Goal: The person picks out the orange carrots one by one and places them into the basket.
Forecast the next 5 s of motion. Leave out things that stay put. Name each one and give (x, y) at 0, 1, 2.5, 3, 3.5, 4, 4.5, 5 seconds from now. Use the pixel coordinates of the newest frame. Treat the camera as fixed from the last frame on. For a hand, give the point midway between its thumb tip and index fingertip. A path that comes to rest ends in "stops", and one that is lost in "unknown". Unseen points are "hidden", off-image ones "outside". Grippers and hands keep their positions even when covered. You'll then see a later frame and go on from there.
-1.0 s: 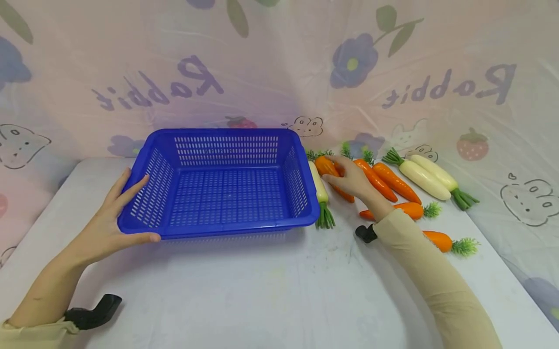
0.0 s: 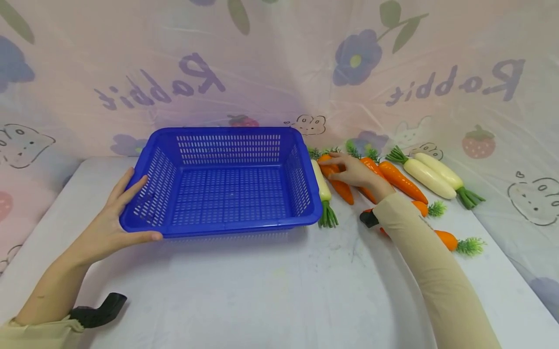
orange toy carrot: (336, 178) (339, 182) (335, 163) (328, 154) (315, 145) (294, 143) (272, 140) (245, 145)
right hand: (328, 170) (333, 172) (330, 155) (321, 144) (307, 136) (283, 135) (260, 130) (232, 135)

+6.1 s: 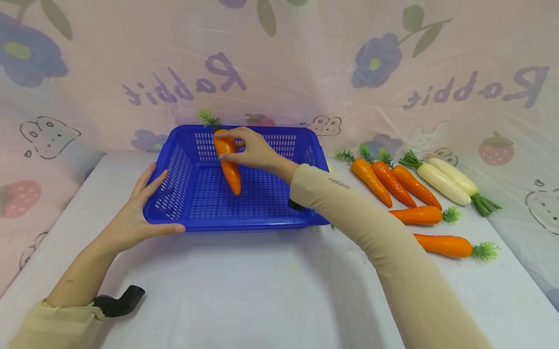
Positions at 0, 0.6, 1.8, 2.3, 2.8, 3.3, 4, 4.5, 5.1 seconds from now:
orange toy carrot: (228, 161) (217, 177) (200, 189) stops
right hand: (220, 146) (209, 164) (199, 183) (201, 165) (207, 159) (222, 152) (253, 141) (279, 135) (305, 136)

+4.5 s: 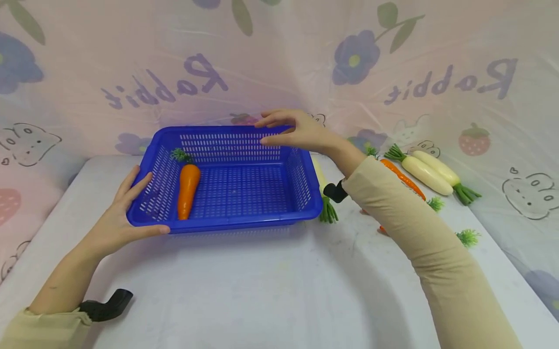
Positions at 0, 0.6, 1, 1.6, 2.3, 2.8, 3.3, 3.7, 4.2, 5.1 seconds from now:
orange toy carrot: (354, 175) (354, 175) (354, 175) (354, 175) (354, 175) (354, 175) (354, 175) (354, 175) (354, 176) (336, 184)
right hand: (261, 134) (287, 134) (299, 141) (313, 148) (322, 153) (327, 158) (332, 161) (335, 162) (338, 164) (333, 171)

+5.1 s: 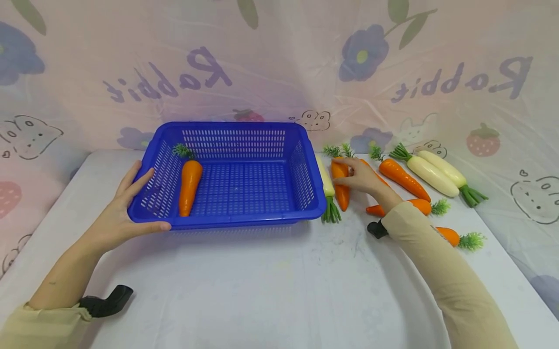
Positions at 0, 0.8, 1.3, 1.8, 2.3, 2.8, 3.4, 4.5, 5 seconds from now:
orange toy carrot: (341, 183) (343, 178) (345, 171) (343, 172) (339, 173) (334, 169) (325, 165) (293, 151) (277, 141)
right hand: (337, 169) (340, 164) (343, 158) (340, 159) (335, 159) (329, 156) (318, 150) (283, 137) (266, 126)

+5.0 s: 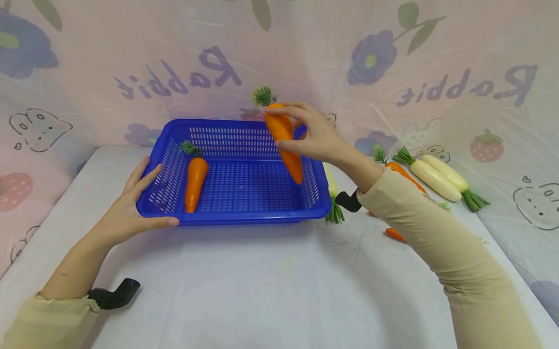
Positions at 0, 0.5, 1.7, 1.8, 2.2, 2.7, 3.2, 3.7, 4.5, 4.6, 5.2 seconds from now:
orange toy carrot: (285, 142) (262, 141) (232, 163) (231, 164) (225, 173) (217, 182) stops
right hand: (274, 127) (251, 127) (223, 149) (222, 151) (216, 160) (212, 170) (213, 172) (215, 164) (225, 136) (228, 134) (258, 125)

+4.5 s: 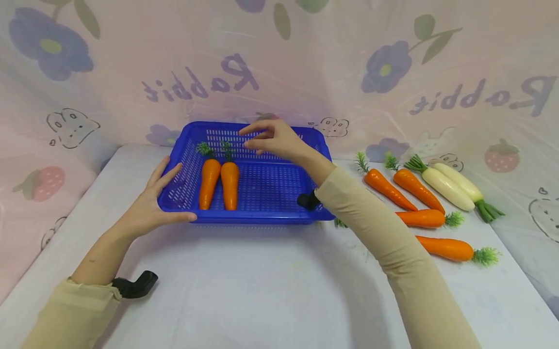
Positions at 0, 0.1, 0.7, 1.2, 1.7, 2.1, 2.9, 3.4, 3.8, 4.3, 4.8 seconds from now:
right hand: (244, 139) (246, 137) (275, 129) (293, 129) (312, 132) (323, 139) (340, 151) (351, 156) (355, 162) (361, 167) (366, 172)

